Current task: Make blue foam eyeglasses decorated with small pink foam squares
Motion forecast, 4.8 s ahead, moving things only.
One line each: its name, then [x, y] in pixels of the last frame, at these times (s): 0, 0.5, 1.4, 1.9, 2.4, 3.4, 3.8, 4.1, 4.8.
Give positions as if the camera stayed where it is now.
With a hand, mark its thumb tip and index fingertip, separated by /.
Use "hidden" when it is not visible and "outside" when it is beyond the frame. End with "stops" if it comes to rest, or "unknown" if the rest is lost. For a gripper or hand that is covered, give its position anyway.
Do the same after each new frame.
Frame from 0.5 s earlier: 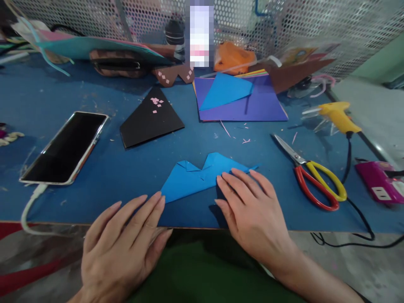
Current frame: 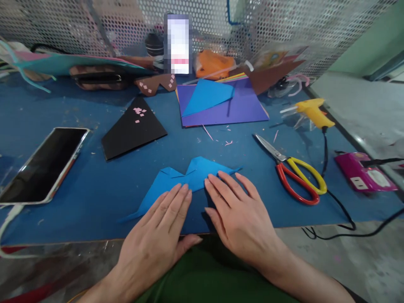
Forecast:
left hand: [201, 235]/[193, 194] [200, 233]/[193, 193] [171, 209]/[177, 198] [172, 203]/[179, 198] [176, 194]/[179, 199] [176, 184]/[169, 195] [177, 184]/[167, 191] [177, 185]/[167, 194] [196, 209]/[191, 188]
right hand: [208, 206]/[203, 182] [228, 193]/[223, 172] [234, 198]/[222, 190] [214, 193]/[208, 193] [198, 190]/[196, 193] [200, 187]/[201, 193] [202, 186]/[200, 184] [202, 186]/[201, 183] [213, 183]/[215, 182]

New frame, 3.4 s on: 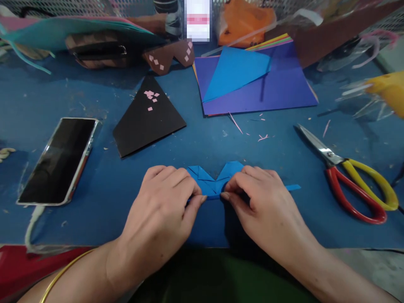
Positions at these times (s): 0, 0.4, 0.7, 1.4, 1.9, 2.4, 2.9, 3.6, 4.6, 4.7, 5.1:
left hand: [202, 190]/[194, 203] [202, 189]/[191, 197] [203, 192]/[192, 201] [227, 222]/[220, 194] [231, 228]/[231, 192] [251, 238]/[232, 191] [244, 231]/[246, 190] [249, 230]/[249, 191] [248, 231]/[247, 191] [248, 230]/[247, 190] [211, 223]/[220, 196]
right hand: [229, 191]/[231, 200] [231, 191]/[230, 190] [229, 190]/[230, 188] [244, 187]/[248, 188] [246, 186]/[245, 183] [260, 181]/[266, 180] [263, 182]/[267, 174] [268, 217]/[258, 192] [269, 207]/[267, 185] [270, 208]/[266, 185] [231, 230]/[223, 194]

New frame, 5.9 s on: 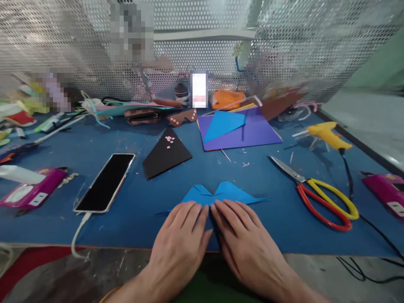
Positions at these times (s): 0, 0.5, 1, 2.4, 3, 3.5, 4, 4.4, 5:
left hand: [210, 225]/[210, 209] [193, 209]/[200, 203] [197, 205]/[196, 212] [199, 231]/[202, 211] [195, 234]/[192, 208] [184, 234]/[185, 212] [175, 233]/[173, 214] [168, 234]/[171, 216] [197, 241]/[187, 211]
right hand: [219, 236]/[210, 209] [210, 238]/[205, 207] [210, 241]/[203, 209] [209, 241]/[201, 213] stops

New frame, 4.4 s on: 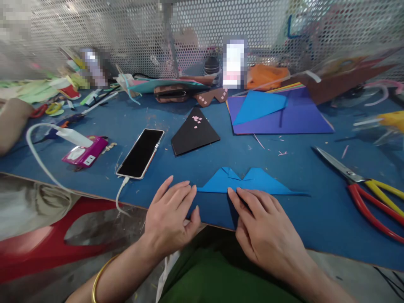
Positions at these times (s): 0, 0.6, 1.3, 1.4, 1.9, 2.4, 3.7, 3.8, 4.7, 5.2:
blue folded eyeglasses frame: [242, 183] [241, 185] [240, 185] [240, 184] [239, 185] [236, 168] [273, 180] [269, 182] [264, 176] [261, 175]
left hand: [195, 206]/[198, 190] [223, 217]/[214, 189] [237, 228]/[225, 197] [235, 228]/[225, 197] [198, 190]/[198, 189] [200, 177]/[199, 182] [249, 132]/[238, 146] [253, 133]/[240, 148] [250, 127]/[232, 145] [243, 128]/[226, 144]
right hand: [238, 219]/[229, 191] [238, 218]/[229, 192] [238, 220]/[229, 194] [238, 219]/[229, 194] [235, 209]/[229, 192] [227, 180]/[219, 174] [240, 145]/[254, 156] [238, 148]/[255, 158] [237, 146]/[245, 154] [238, 151]/[247, 155]

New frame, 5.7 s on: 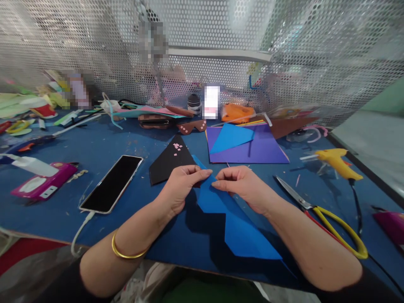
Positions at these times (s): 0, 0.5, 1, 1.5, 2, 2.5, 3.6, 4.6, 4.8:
blue folded eyeglasses frame: [229, 210] [229, 206] [228, 199] [226, 180] [228, 190] [230, 197] [227, 236] stops
left hand: [217, 172]/[202, 181] [210, 164]/[202, 175] [199, 157]/[196, 163] [186, 146]/[189, 151] [208, 177]/[207, 179] [208, 184]/[203, 190] [195, 241]/[203, 238] [206, 244]/[212, 246] [210, 239]/[211, 244]
right hand: [209, 186]/[219, 189] [209, 183]/[220, 191] [213, 183]/[214, 189] [230, 173]/[236, 182] [231, 185]/[234, 190] [251, 192]/[252, 196] [268, 252]/[253, 239] [246, 251]/[237, 248] [243, 244]/[237, 248]

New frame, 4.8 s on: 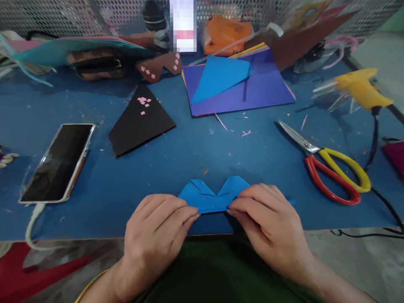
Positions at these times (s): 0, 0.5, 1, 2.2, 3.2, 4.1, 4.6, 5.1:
left hand: [195, 209]/[198, 213] [198, 199]/[193, 211] [197, 197]/[185, 209] [227, 232]/[225, 207] [240, 234]/[244, 207] [229, 241]/[223, 211] [183, 224]/[187, 213] [181, 234]/[176, 210]
right hand: [236, 205]/[229, 210] [232, 198]/[236, 212] [232, 196]/[235, 209] [238, 227]/[227, 206] [267, 223]/[260, 203] [242, 230]/[234, 208] [218, 227]/[210, 210] [206, 235]/[195, 211]

